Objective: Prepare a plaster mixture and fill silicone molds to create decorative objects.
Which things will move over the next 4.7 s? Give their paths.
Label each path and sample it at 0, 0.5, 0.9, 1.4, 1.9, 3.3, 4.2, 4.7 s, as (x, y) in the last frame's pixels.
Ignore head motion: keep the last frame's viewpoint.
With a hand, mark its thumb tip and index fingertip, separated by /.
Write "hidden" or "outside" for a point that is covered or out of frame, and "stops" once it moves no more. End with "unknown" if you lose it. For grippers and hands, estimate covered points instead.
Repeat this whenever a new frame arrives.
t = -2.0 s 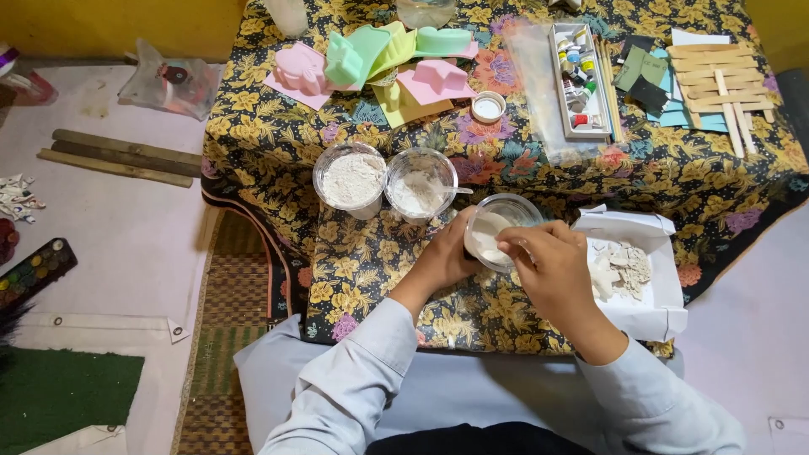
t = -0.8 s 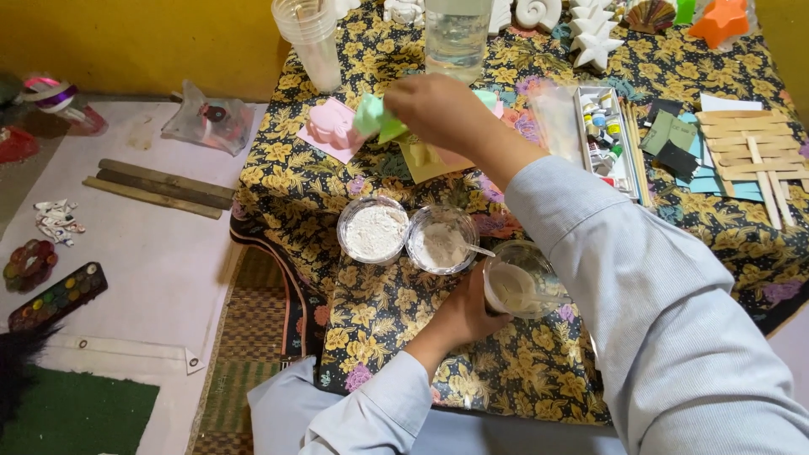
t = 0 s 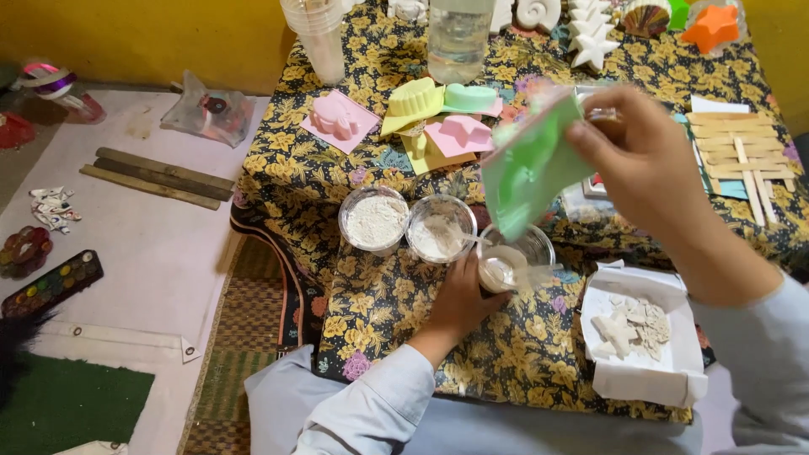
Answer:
mint green square silicone mold: (533, 162) (509, 356) (559, 315) (513, 330) (528, 337) (538, 348) (514, 291) (522, 285)
clear plastic cup of liquid plaster: (511, 262) (503, 257) (509, 259) (512, 261) (516, 266) (479, 326) (483, 319) (481, 317)
clear plastic spoon: (527, 270) (527, 270) (527, 270) (527, 270) (527, 270) (509, 350) (509, 341) (505, 340)
left hand: (511, 297)/(482, 253) (511, 297)/(473, 262) (513, 299)/(486, 250) (516, 303)/(491, 253) (508, 295)/(493, 261) (495, 366)/(482, 284) (490, 366)/(492, 281) (484, 366)/(489, 282)
right hand: (570, 131)/(574, 122) (520, 327)/(493, 335) (504, 335)/(483, 337) (542, 317)/(538, 287) (565, 315)/(551, 286) (537, 321)/(530, 301) (534, 317)/(516, 287) (524, 336)/(516, 308)

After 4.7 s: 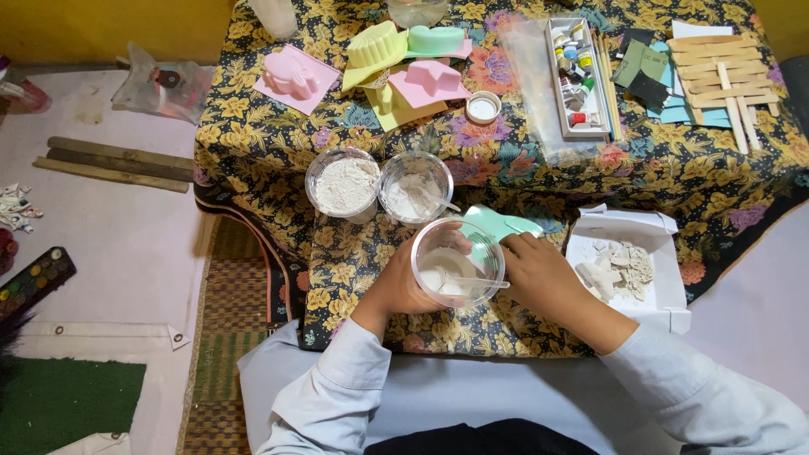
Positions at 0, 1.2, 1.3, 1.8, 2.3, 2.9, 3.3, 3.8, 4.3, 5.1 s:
mint green square silicone mold: (498, 231) (487, 249) stops
clear plastic cup of liquid plaster: (455, 264) (464, 267) (464, 271) (458, 261) (458, 265) (438, 275) (429, 279) (435, 292) (434, 277) (436, 274)
clear plastic spoon: (475, 281) (487, 267) (484, 265) (475, 257) (490, 242) (527, 218) (525, 226) (502, 275) (506, 272) (514, 269)
left hand: (461, 311)/(461, 228) (482, 303)/(445, 223) (475, 313)/(452, 225) (466, 293)/(438, 216) (478, 306)/(452, 218) (436, 318)/(446, 236) (426, 321)/(436, 244) (423, 333)/(452, 253) (430, 296)/(459, 254) (432, 295)/(455, 252)
right hand: (505, 283)/(495, 256) (524, 270)/(512, 262) (526, 261)/(510, 262) (520, 235)/(500, 240) (561, 207)/(543, 208) (600, 191)/(587, 191) (586, 198)/(573, 202) (533, 293)/(523, 298) (545, 287)/(530, 290) (550, 274)/(540, 280)

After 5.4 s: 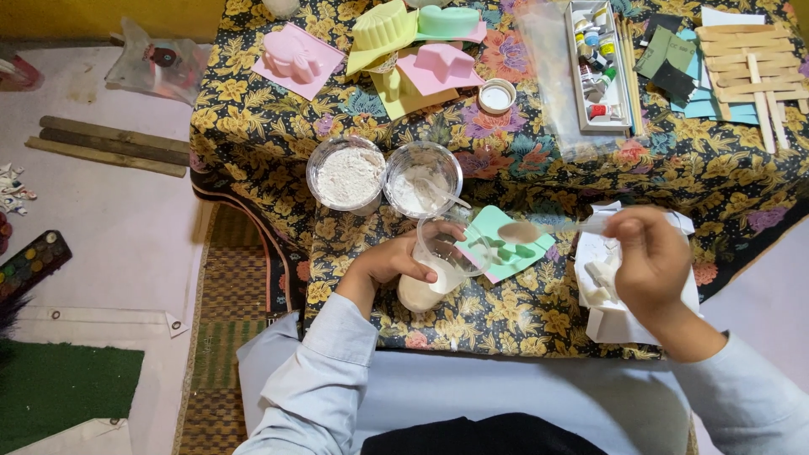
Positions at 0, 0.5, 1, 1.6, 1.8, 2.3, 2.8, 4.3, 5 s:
clear plastic spoon: (551, 230) (472, 243) (475, 243) (540, 207) (557, 212) (542, 227) (524, 249) (454, 247) (477, 235)
right hand: (629, 220)/(610, 226) (509, 225)/(495, 225) (518, 208)/(500, 216) (608, 174)/(594, 173) (628, 179)/(612, 183) (600, 207)/(587, 209) (564, 250)/(552, 257) (478, 230)/(468, 234) (528, 198)/(512, 204)

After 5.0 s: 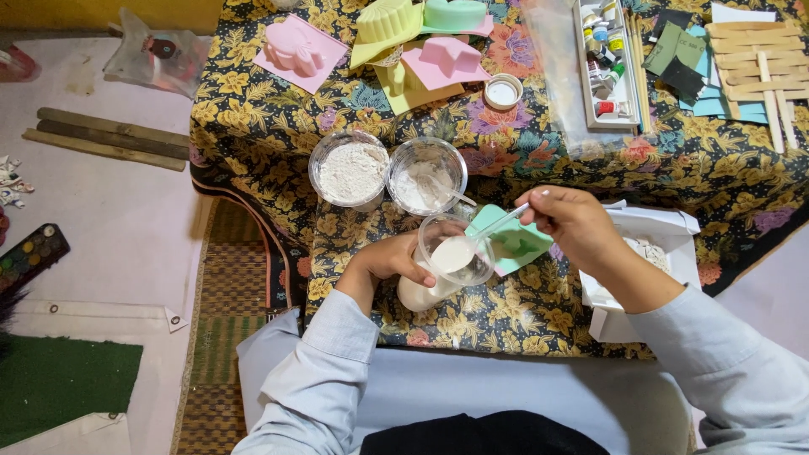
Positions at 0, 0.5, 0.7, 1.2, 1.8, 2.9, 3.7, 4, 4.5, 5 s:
clear plastic spoon: (482, 234) (531, 212) (548, 215) (547, 231) (536, 252) (480, 266) (548, 231) (551, 229) (545, 241) (525, 254)
left hand: (432, 285)/(462, 238) (431, 280)/(462, 246) (429, 280)/(463, 245) (429, 284)/(466, 247) (426, 288)/(464, 253) (450, 299)/(470, 250) (429, 300)/(464, 269) (425, 294)/(462, 269) (422, 294)/(462, 264) (420, 300)/(460, 265)
right hand: (534, 196)/(518, 203) (593, 180)/(577, 182) (609, 182)/(592, 185) (598, 210)/(584, 216) (581, 254)/(570, 254) (508, 239)/(491, 249) (614, 201)/(601, 201) (615, 200)/(600, 203) (594, 242)/(580, 241) (565, 262)/(558, 267)

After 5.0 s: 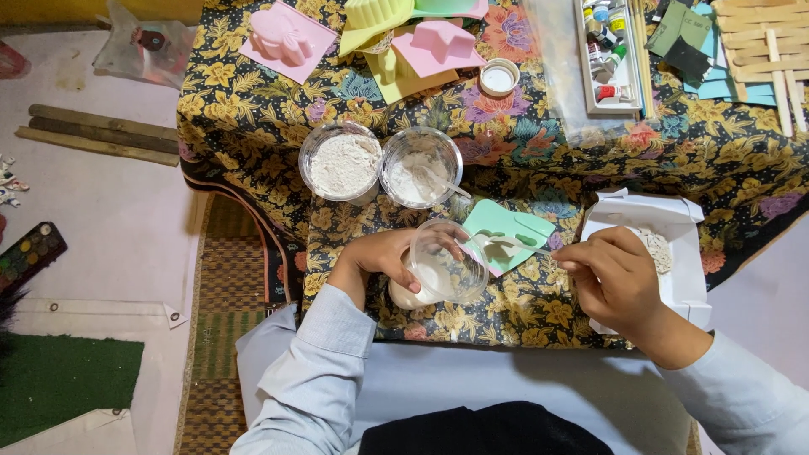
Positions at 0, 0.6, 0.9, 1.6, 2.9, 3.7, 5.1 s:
clear plastic spoon: (525, 246) (516, 249) (556, 228) (457, 256) (557, 217) (521, 246) (580, 224)
right hand: (566, 254)/(559, 260) (549, 253)/(540, 260) (633, 211)/(613, 217) (481, 242)/(469, 253) (628, 194)/(614, 196) (563, 257)/(548, 257) (693, 219)/(670, 222)

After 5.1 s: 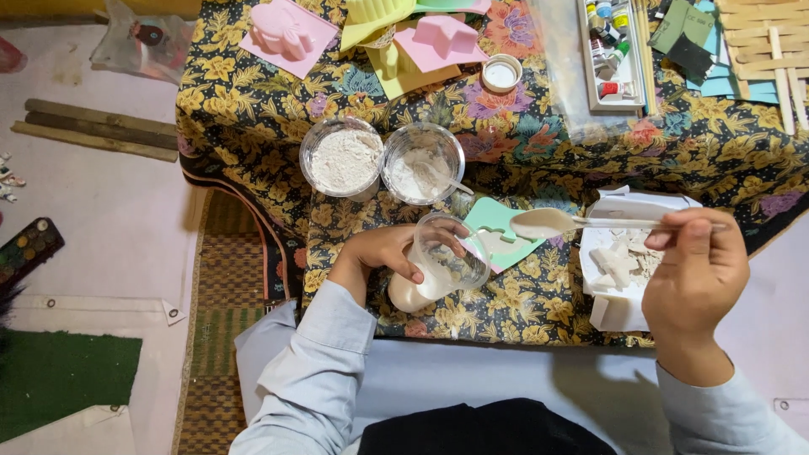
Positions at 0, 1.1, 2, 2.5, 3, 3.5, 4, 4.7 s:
clear plastic spoon: (584, 222) (489, 246) (556, 229) (524, 243) (529, 244) (559, 211) (451, 249) (486, 230)
left hand: (423, 279)/(459, 258) (435, 297)/(466, 263) (421, 276)/(457, 259) (417, 289)/(458, 259) (415, 272)/(455, 248) (426, 266)/(458, 247) (422, 267)/(455, 243) (418, 271)/(452, 246)
right hand: (700, 219)/(675, 222) (545, 209)/(525, 215) (628, 229)/(609, 228) (564, 254)/(552, 256) (571, 262)/(557, 262) (651, 193)/(626, 199) (473, 237)/(464, 241) (542, 192)/(525, 196)

